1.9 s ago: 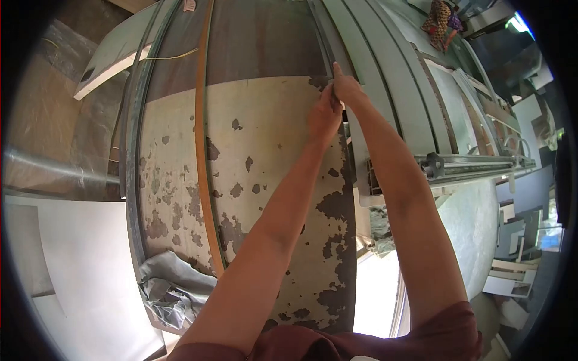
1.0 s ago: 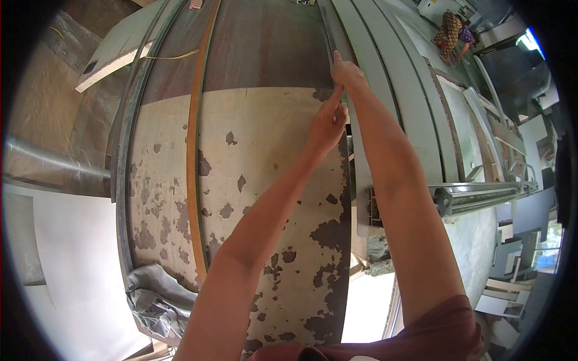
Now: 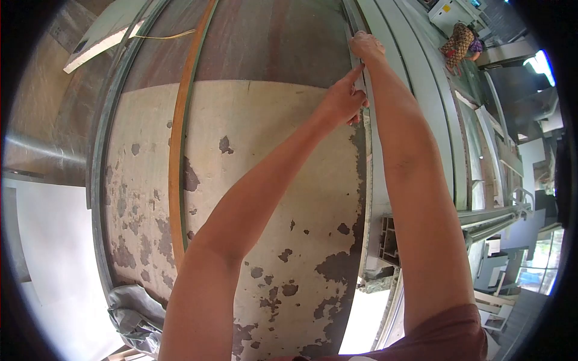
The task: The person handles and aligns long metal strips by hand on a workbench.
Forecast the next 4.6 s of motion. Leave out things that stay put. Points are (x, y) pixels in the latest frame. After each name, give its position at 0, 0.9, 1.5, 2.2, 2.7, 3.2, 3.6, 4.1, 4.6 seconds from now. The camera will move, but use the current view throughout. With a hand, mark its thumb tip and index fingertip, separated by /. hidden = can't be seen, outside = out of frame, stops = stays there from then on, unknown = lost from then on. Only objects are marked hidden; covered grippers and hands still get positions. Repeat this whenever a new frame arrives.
long dark metal strip: (355, 38) (358, 112) (328, 185) (303, 277) (271, 356) outside outside outside (188, 332)
left hand: (362, 94)/(360, 67) (395, 130)/(388, 142) outside outside outside outside outside outside outside
right hand: (358, 37)/(362, 34) (347, 344)/(334, 328) outside outside outside outside outside outside (160, 360)/(165, 345)

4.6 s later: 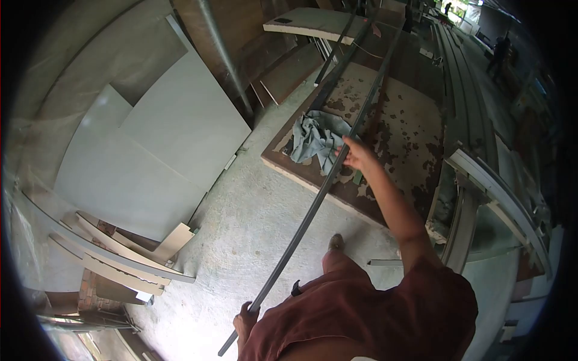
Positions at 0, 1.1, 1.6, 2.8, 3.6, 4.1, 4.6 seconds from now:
long dark metal strip: (337, 166) (365, 102) stops
long dark metal strip: (337, 45) (334, 51) (334, 44) (401, 155) (399, 189) (414, 226) (404, 242)
left hand: (258, 309)/(250, 304) (319, 76)/(305, 72) (321, 70)/(316, 76) (401, 154)/(392, 157) (417, 260)/(408, 261) (409, 308)/(392, 303) (378, 321)/(361, 314)
right hand: (343, 135)/(341, 141) (375, 158)/(374, 150) (384, 145)/(381, 142) (413, 297)/(410, 288) outside outside outside/(356, 360)

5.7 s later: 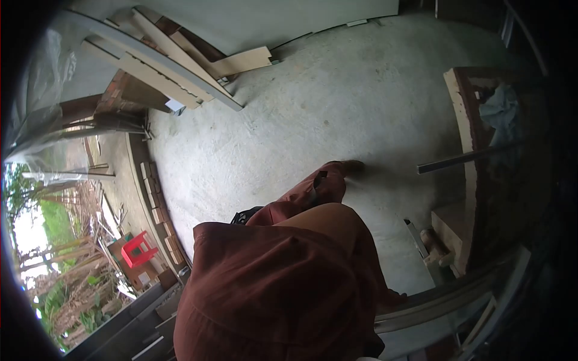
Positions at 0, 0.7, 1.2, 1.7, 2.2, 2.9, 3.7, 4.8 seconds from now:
long dark metal strip: (424, 302) (461, 281) (462, 283) (454, 287) (434, 291) (415, 303) (438, 286) (486, 271)
left hand: (396, 309)/(400, 301) (388, 298)/(399, 291) (391, 300)/(399, 291) (401, 303)/(407, 295) (416, 302)/(420, 294) (434, 289)/(434, 281) (432, 293)/(433, 283) (436, 297)/(440, 284)
right hand: (389, 287)/(392, 282) (349, 291)/(353, 287) (308, 292)/(310, 289) (276, 294)/(277, 291) (254, 295)/(254, 292) (270, 290)/(269, 291) (273, 287)/(270, 293) (280, 296)/(275, 294)

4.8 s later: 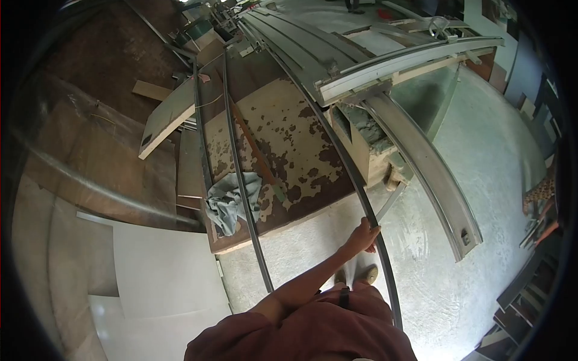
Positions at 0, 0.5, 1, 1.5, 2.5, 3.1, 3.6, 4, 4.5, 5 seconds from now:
long dark metal strip: (348, 162) (350, 170) (348, 158) (346, 153) (340, 140) (328, 120) (323, 120) (331, 133) (332, 131) (335, 128)
left hand: (380, 227)/(369, 226) (380, 227)/(370, 226) (376, 209)/(366, 211) (371, 189)/(361, 193) (350, 160)/(344, 166) (334, 134)/(323, 139) (339, 150)/(325, 147) (353, 173)/(338, 162) (352, 163)/(337, 151) (347, 153)/(332, 142)
right hand: outside outside outside (407, 349)/(406, 347) (394, 329)/(399, 325) (389, 278)/(389, 291) (392, 267)/(395, 280) (387, 261)/(391, 274) (387, 251)/(387, 261) (384, 236)/(386, 248)

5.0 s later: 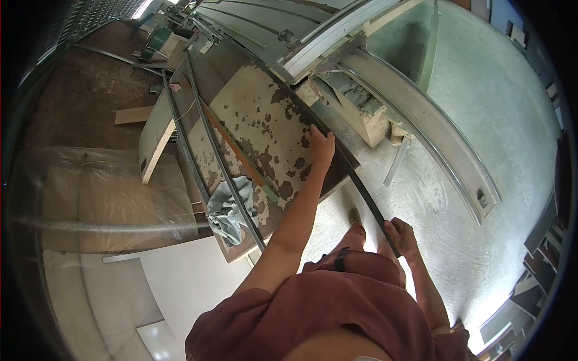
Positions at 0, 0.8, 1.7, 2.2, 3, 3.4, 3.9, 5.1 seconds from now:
long dark metal strip: (306, 112) (313, 109) (301, 94) (286, 83) (283, 82) (279, 77) (266, 66) hidden
left hand: (329, 134)/(311, 126) (331, 132)/(310, 125) (318, 113)/(300, 107) (303, 98)/(288, 93) (292, 86)/(278, 83) (290, 83)/(275, 80) (283, 77)/(269, 76) (300, 111)/(290, 110)
right hand: (387, 223)/(391, 234) (409, 258)/(408, 237) (393, 231)/(390, 206) (378, 199)/(373, 177) (359, 172)/(355, 154) (351, 161)/(348, 143) (338, 149)/(332, 124) (324, 134)/(320, 115)

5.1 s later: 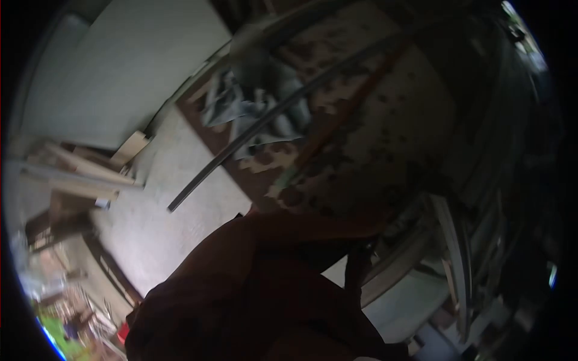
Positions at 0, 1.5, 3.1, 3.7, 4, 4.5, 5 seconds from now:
long dark metal strip: hidden (456, 159) (417, 189) (464, 156) (469, 151) (472, 145) (474, 141)
left hand: (388, 224)/(393, 204) (386, 223)/(394, 214) (384, 223)/(390, 216) (386, 225)/(393, 218) (387, 225)/(394, 218) (412, 208)/(415, 194) (450, 158)/(459, 144)
right hand: (355, 246)/(377, 237) (422, 183)/(436, 174) (433, 164)/(446, 155) (442, 157)/(459, 150) (449, 150)/(461, 145) (457, 137)/(449, 146) (452, 144)/(466, 140)

